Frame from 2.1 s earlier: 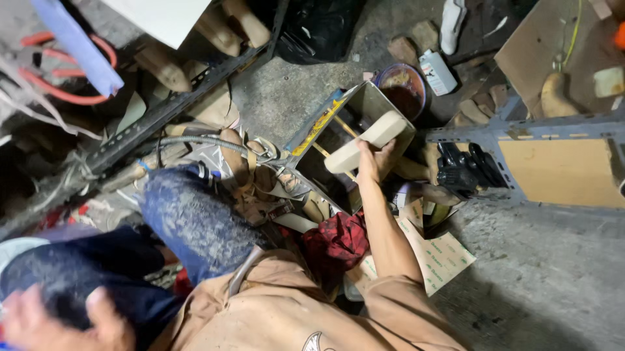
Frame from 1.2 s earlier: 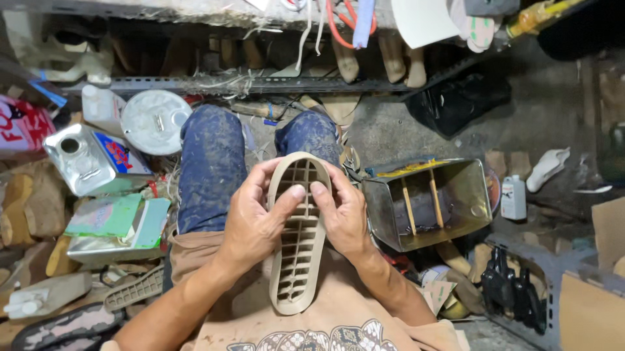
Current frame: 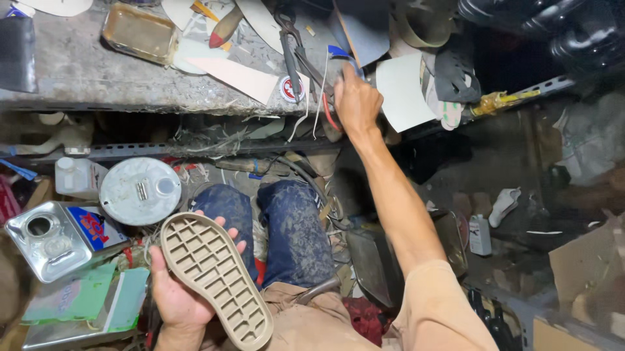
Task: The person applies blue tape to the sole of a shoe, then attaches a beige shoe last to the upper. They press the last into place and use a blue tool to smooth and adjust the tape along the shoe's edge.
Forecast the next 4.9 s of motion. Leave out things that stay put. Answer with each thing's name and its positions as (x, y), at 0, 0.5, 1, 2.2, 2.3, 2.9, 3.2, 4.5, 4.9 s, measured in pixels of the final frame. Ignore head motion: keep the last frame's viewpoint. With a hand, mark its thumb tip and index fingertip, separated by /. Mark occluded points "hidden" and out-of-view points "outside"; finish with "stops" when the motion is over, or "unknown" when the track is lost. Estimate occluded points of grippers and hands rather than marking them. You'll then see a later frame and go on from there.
beige rubber shoe sole: (215, 280) (225, 283) (255, 292) (241, 302) (241, 304) (232, 294) (193, 297) (136, 328) (98, 340)
blue tape strip: (344, 59) (344, 80) (298, 287) (254, 261) (262, 261) (252, 268) (212, 266) (156, 330) (162, 324)
left hand: (153, 255)/(200, 221) (160, 254)/(211, 224) (184, 283)/(231, 246) (174, 308)/(215, 260) (190, 313)/(219, 264) (171, 320)/(202, 264) (130, 327)/(148, 272) (93, 321)/(111, 285) (79, 313)/(122, 303)
right hand: (340, 86)/(347, 72) (358, 93)/(354, 87) (298, 292)/(297, 279) (269, 296)/(255, 262) (269, 285)/(262, 250) (253, 298)/(256, 256) (255, 325)/(250, 290) (295, 251)/(296, 253) (283, 216)/(281, 213)

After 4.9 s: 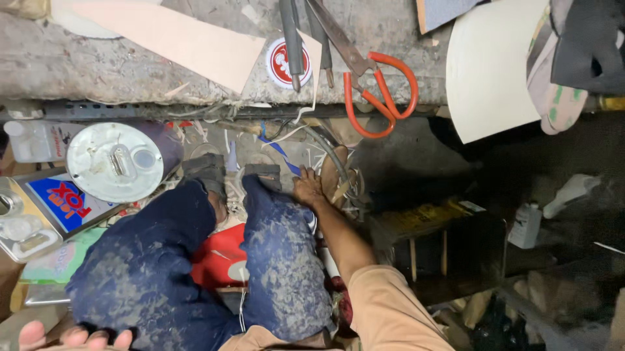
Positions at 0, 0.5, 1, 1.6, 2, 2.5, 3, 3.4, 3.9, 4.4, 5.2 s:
beige rubber shoe sole: (68, 348) (112, 341) (227, 276) (227, 276) (227, 276) (227, 276) (227, 276) (227, 276) (227, 276) (222, 271) (222, 271)
blue tape strip: outside outside (231, 282) (231, 282) (231, 282) (231, 282) (231, 282) (231, 282) (231, 282) (231, 282) (213, 280)
blue tape strip: (283, 156) (297, 175) (373, 255) outside outside outside outside outside outside (171, 350) outside
left hand: (44, 322)/(82, 325) (63, 347)/(80, 312) outside/(75, 341) outside outside outside/(138, 329) (134, 341)/(130, 319) (133, 326)/(132, 308) (122, 328)/(138, 322) (157, 307)/(145, 324) (154, 303)/(145, 317)
right hand: (295, 190)/(294, 184) (296, 183)/(297, 177) (369, 285)/(378, 258) outside outside outside (192, 350)/(185, 341) outside/(157, 346) outside outside/(150, 342) outside

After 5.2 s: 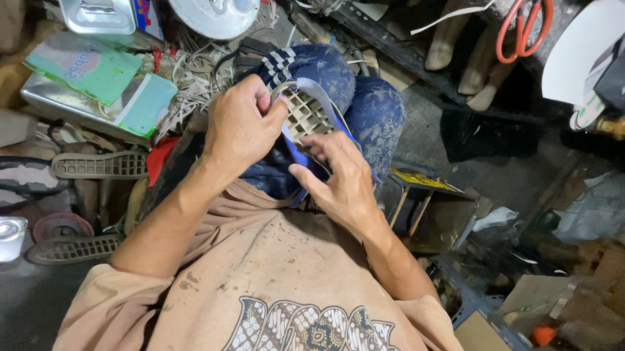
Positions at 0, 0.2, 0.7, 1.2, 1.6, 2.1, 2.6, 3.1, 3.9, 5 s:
beige rubber shoe sole: (312, 125) (314, 126) (316, 123) (313, 124) (314, 123) (318, 127) (318, 130) (322, 134) stops
blue tape strip: (334, 114) (336, 119) (334, 113) (336, 117) (337, 118) (340, 124) (336, 129) (343, 131) stops
blue tape strip: (299, 156) (301, 156) (297, 142) (312, 157) (306, 157) (317, 158) (313, 160) (316, 164) stops
left hand: (286, 105)/(265, 118) (286, 106)/(265, 119) (288, 106)/(268, 120) (300, 129)/(270, 118) (289, 130)/(270, 105) stops
right hand: (293, 172)/(304, 147) (297, 172)/(307, 167) (325, 160)/(311, 160) (313, 170)/(306, 157) (309, 170)/(305, 157) (327, 181)/(324, 165) (331, 182)/(323, 173) (347, 201)/(337, 182) (357, 212)/(352, 187) (333, 204)/(345, 182)

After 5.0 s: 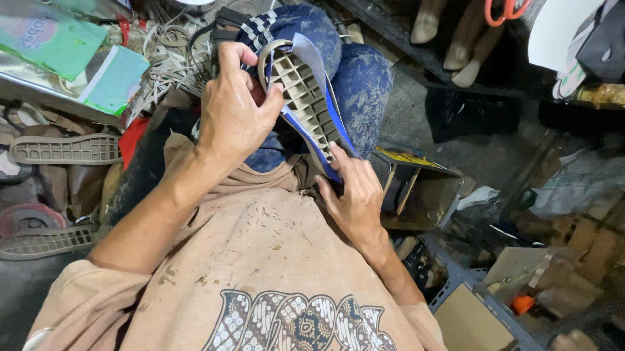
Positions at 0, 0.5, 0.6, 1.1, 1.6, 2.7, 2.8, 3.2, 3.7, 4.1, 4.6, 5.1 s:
beige rubber shoe sole: (308, 105) (303, 103) (302, 102) (295, 94) (296, 85) (292, 78) (290, 90) (331, 135) (318, 164) (312, 166) (318, 162) (327, 171)
blue tape strip: (330, 100) (328, 100) (327, 100) (322, 90) (322, 89) (323, 84) (302, 57) (361, 131) (344, 168) (341, 172) (345, 162) (347, 176)
blue tape strip: (304, 134) (297, 132) (296, 128) (284, 122) (280, 114) (254, 49) (261, 82) (317, 162) (300, 185) (285, 175) (298, 173) (306, 185)
left hand: (274, 92)/(251, 70) (272, 92)/(249, 71) (273, 92)/(249, 72) (271, 92)/(248, 68) (271, 86)/(248, 65) (256, 70)/(232, 47) (261, 81)/(239, 74) (313, 94)/(305, 74) (330, 149)/(311, 78) (295, 144)/(317, 91) (324, 147)/(325, 75) (320, 158)/(331, 96)
right hand: (320, 176)/(332, 152) (313, 159)/(314, 146) (313, 159)/(317, 142) (286, 130)/(290, 130) (278, 124)/(277, 111) (267, 126)/(275, 94) (304, 134)/(315, 107) (378, 140)/(396, 88) (356, 138)/(362, 111) (355, 142)/(353, 120) (353, 134)/(361, 106) (378, 115)/(374, 111)

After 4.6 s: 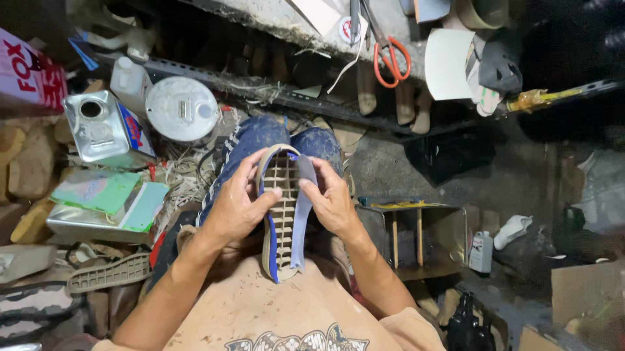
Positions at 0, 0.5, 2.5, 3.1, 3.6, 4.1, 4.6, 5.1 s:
beige rubber shoe sole: (283, 212) (286, 214) hidden hidden (207, 178) (217, 211) (235, 172) (247, 161)
blue tape strip: (304, 207) (303, 214) hidden hidden (233, 188) (245, 207) (261, 166) (270, 152)
blue tape strip: (270, 224) (272, 229) hidden hidden (198, 197) (207, 231) (220, 184) (251, 193)
shoe last with beige upper: (366, 92) (366, 92) (366, 92) (368, 117) (446, 235) (390, 252) (376, 222) (360, 193)
left hand: (280, 197)/(270, 152) (280, 206)/(277, 163) unknown
right hand: (304, 185)/(304, 164) (307, 163)/(303, 162) (360, 123)/(366, 124) (358, 110)/(359, 115) (427, 243)/(410, 230) (393, 266)/(352, 262) (400, 238)/(337, 236) (389, 220)/(329, 204)

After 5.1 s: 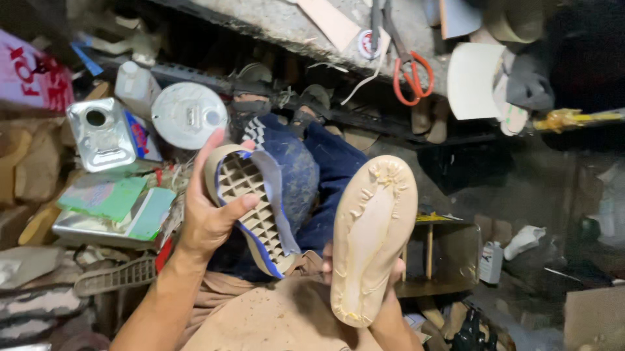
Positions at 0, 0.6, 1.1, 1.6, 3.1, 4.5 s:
beige rubber shoe sole: (251, 208) (239, 192) (233, 193) (234, 192) (240, 191) (233, 189)
blue tape strip: (276, 198) (269, 167) (264, 168) (264, 168) (272, 168) (266, 164)
blue tape strip: (254, 244) (237, 190) (237, 192) (238, 191) (247, 188) (240, 183)
shoe last with beige upper: (372, 239) (293, 232) (296, 234) (298, 237) (299, 232) (292, 231)
left hand: (254, 204)/(224, 139) (237, 205)/(235, 148) (232, 210)/(236, 153) (232, 208)/(237, 154) (241, 209)/(244, 156) (220, 198)/(235, 153)
right hand: (402, 270)/(337, 241) (299, 285)/(332, 234) stops

